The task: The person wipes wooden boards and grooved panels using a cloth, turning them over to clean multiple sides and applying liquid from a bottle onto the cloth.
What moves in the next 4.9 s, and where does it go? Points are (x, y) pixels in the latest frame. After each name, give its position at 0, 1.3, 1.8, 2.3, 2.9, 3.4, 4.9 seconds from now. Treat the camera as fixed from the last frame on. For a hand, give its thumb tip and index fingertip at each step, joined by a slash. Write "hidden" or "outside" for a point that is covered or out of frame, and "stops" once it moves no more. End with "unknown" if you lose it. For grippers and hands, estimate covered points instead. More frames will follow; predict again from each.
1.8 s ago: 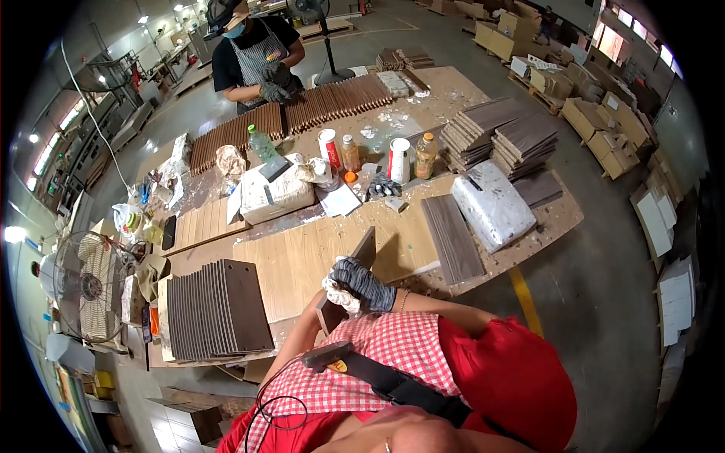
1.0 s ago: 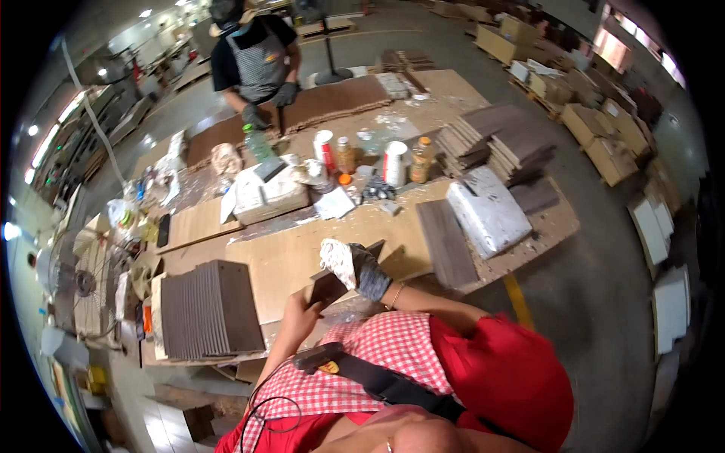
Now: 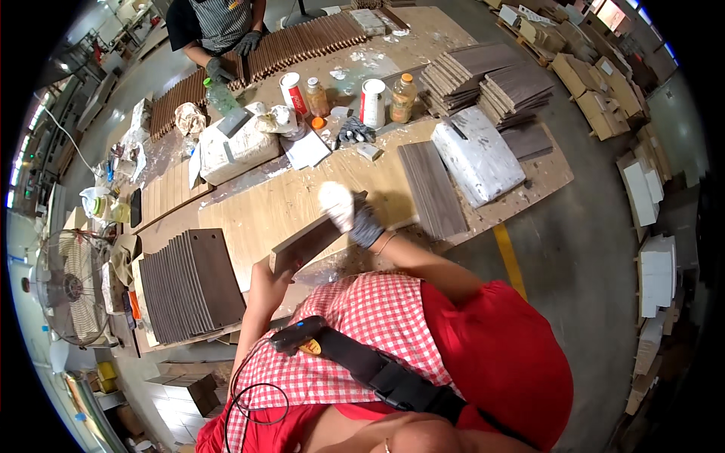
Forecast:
dark wood-grain panel: (315, 238) (359, 240) (362, 240) (411, 229) (429, 198) (432, 202) (429, 196)
white wiping cloth: (336, 204) (440, 246) (445, 240) (488, 197) (479, 237) (456, 215) (432, 212)
left hand: (292, 269)/(293, 259) (281, 245)/(283, 230) (291, 196)/(303, 193) (361, 228)/(369, 231) (407, 227)/(407, 228) (439, 251)/(414, 232) (258, 255)/(254, 242)
right hand: (339, 199)/(323, 199) (427, 244)/(420, 231) (442, 241)/(434, 227) (482, 198)/(486, 185) (481, 231)/(478, 224) (455, 207)/(454, 204) (442, 219)/(440, 204)

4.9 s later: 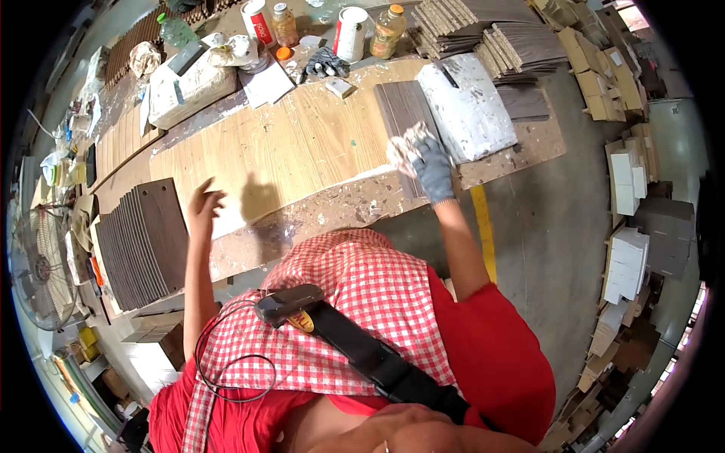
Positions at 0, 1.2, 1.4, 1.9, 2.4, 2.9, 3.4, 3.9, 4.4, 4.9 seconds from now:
dark wood-grain panel: (167, 232) (167, 232) (167, 232) (167, 232) (167, 232) (167, 232) (167, 232) (167, 232) (167, 232) (177, 217)
white wiping cloth: (406, 149) (428, 140) (426, 139) (422, 19) (389, 9) (383, 10) (401, 12) (391, 8) (423, 10) (506, 53)
orange-capped bottle of amber liquid: (387, 33) (387, 33) (387, 33) (387, 33) (381, 40) (381, 40) (391, 42) (384, 40) (392, 32) (472, 18)
left hand: (216, 197)/(212, 182) (177, 258)/(148, 245) stops
right hand: (416, 158)/(415, 142) (427, 149)/(428, 135) (427, 146)/(433, 129) (421, 37)/(430, 23) (384, 10)/(385, 2) (391, 16)/(396, 9) (399, 17)/(399, 9) (397, 16)/(405, 8) (414, 16)/(424, 16) (467, 36)/(473, 35)

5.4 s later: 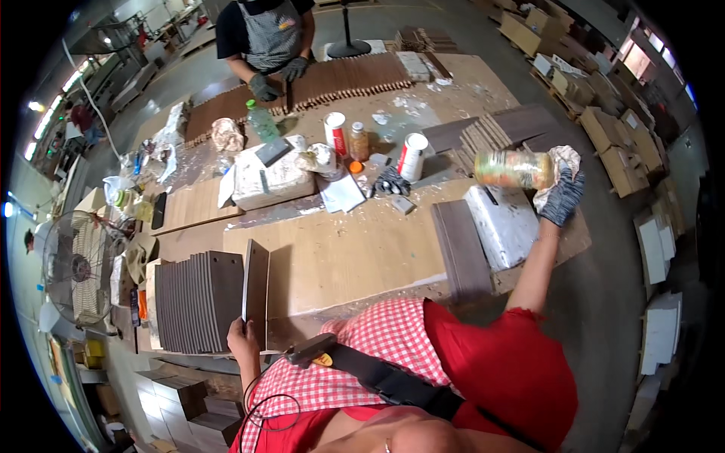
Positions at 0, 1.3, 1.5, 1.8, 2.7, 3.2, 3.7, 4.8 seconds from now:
dark wood-grain panel: (256, 292) (338, 271) (336, 269) (351, 259) (358, 254) (329, 265) (338, 257) (352, 251)
white wiping cloth: (561, 166) (422, 159) (345, 222) (303, 262) (295, 245) (357, 224) (315, 207) (356, 217)
orange-capped bottle of amber liquid: (513, 170) (439, 155) stops
left hand: (249, 323)/(246, 320) (312, 308)/(314, 301) (308, 296)/(308, 292) (304, 286)/(300, 282) (307, 268)/(297, 267) (296, 273)/(290, 279) (311, 247)/(304, 248) (341, 235)/(329, 238)
right hand: (559, 162)/(560, 156) (425, 154)/(421, 148) (358, 219)/(347, 212) (308, 261)/(307, 253) (308, 246)/(308, 233) (364, 221)/(363, 224) (322, 215)/(315, 205) (365, 216)/(359, 207)

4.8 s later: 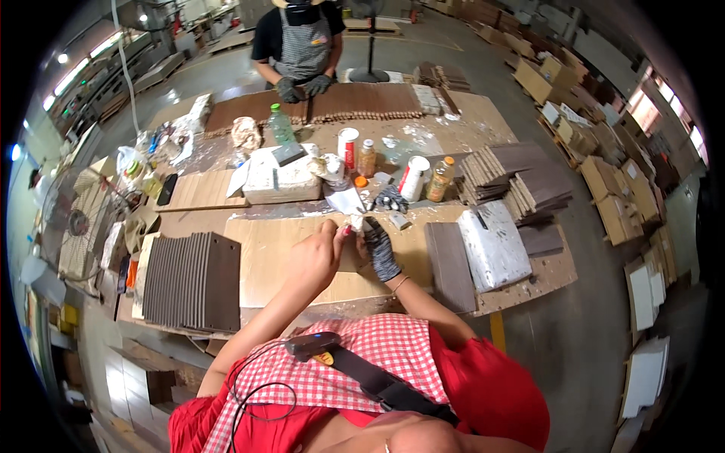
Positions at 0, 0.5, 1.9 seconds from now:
dark wood-grain panel: (351, 249) (354, 248) (313, 276)
left hand: (343, 233)/(331, 236) (348, 236)/(337, 240) (255, 278)/(267, 282)

